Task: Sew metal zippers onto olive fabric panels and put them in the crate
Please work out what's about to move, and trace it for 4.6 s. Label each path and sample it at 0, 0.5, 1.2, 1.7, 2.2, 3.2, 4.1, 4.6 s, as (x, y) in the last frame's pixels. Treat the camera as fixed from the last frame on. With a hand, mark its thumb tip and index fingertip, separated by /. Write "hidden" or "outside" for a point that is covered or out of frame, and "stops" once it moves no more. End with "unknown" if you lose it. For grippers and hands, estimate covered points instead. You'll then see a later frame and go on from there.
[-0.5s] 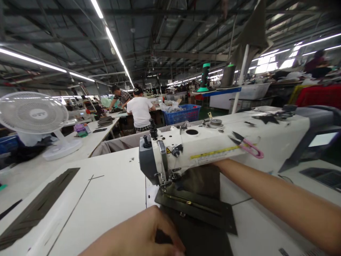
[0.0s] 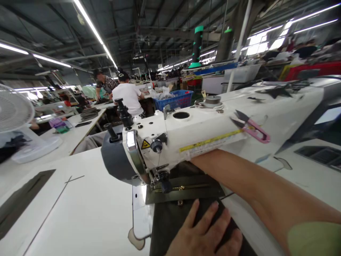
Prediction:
olive fabric panel with metal zipper and slotted facing: (186, 198) (195, 222) (187, 208) (191, 214) (189, 209) (194, 211) (190, 207) (188, 205)
left hand: outside/(240, 232) (147, 214)/(153, 205) (143, 200)/(151, 198) (145, 197)/(150, 195) (144, 197)/(150, 196) (154, 207)/(158, 200) (152, 199)/(154, 199) (149, 197)/(153, 199)

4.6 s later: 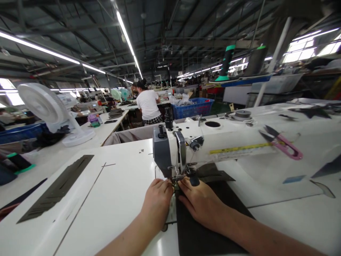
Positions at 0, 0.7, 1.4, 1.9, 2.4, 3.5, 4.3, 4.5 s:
olive fabric panel with metal zipper and slotted facing: (209, 205) (201, 238) (204, 235) (214, 223) (214, 239) stops
left hand: (172, 190)/(175, 193) (183, 244)/(193, 240) (174, 197)/(180, 199) (172, 191)/(177, 193) (176, 252)/outside (181, 239)/(183, 222) (179, 235)/(180, 200) (181, 237)/(185, 202)
right hand: (184, 196)/(177, 187) outside (250, 231)/(241, 236) (167, 241)/(169, 213) (209, 186)/(202, 176) (206, 179)/(203, 180) (191, 214)/(187, 209) (194, 209)/(188, 206)

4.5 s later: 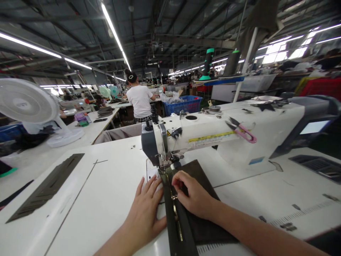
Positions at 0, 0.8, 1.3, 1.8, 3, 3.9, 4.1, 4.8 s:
olive fabric panel with metal zipper and slotted facing: (194, 209) (193, 205) (189, 198) (191, 195) (186, 177) (186, 179) (185, 179) (184, 174)
left hand: (168, 213)/(171, 185) (162, 194)/(171, 186) (163, 187)/(170, 182) (165, 205)/(173, 201) (161, 186)/(167, 183) (160, 190)/(170, 183) (160, 190)/(169, 182) (162, 190)/(170, 186)
right hand: (178, 190)/(173, 187) (173, 195)/(167, 181) (172, 188)/(167, 175) (183, 238)/(173, 218) (175, 197)/(166, 192) (169, 166)/(171, 169) (171, 165)/(172, 169) (173, 199)/(165, 185)

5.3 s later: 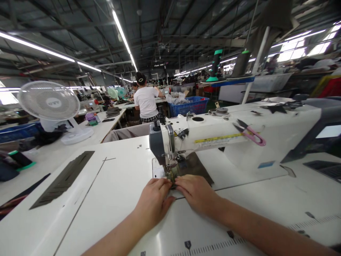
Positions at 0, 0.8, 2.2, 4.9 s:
olive fabric panel with metal zipper and slotted facing: (189, 173) (189, 166) (186, 166) (201, 192)
left hand: (171, 193)/(173, 183) (168, 179)/(171, 180) (167, 180)/(169, 181) (168, 188)/(174, 183)
right hand: (178, 184)/(174, 185) (177, 180)/(170, 179) (177, 175)/(171, 176) unknown

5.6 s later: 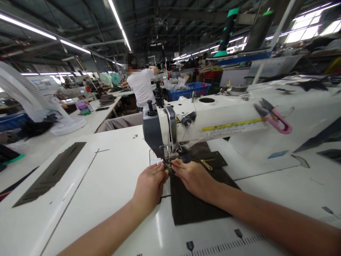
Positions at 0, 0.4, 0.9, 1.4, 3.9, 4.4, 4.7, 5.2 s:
olive fabric panel with metal zipper and slotted facing: (201, 185) (199, 182) (198, 179) (197, 181) hidden hidden hidden hidden
olive fabric panel with metal zipper: hidden hidden hidden hidden hidden hidden outside (209, 251)

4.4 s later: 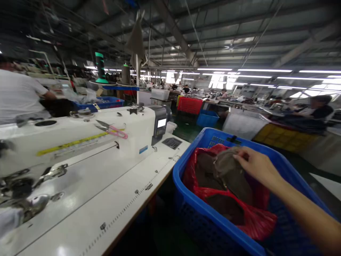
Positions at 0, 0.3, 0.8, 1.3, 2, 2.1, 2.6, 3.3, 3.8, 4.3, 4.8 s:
olive fabric panel with metal zipper: (232, 173) (138, 181) outside outside (8, 252) outside hidden outside (85, 240) (78, 237) (68, 250)
right hand: (232, 155)/(238, 159) (165, 174)/(170, 181) (90, 239)/(96, 231) (117, 194)/(108, 195) (93, 209)/(104, 179) (96, 205)/(105, 185) outside/(11, 240) outside/(11, 252) (93, 185)/(100, 185) outside/(39, 237) outside/(38, 248)

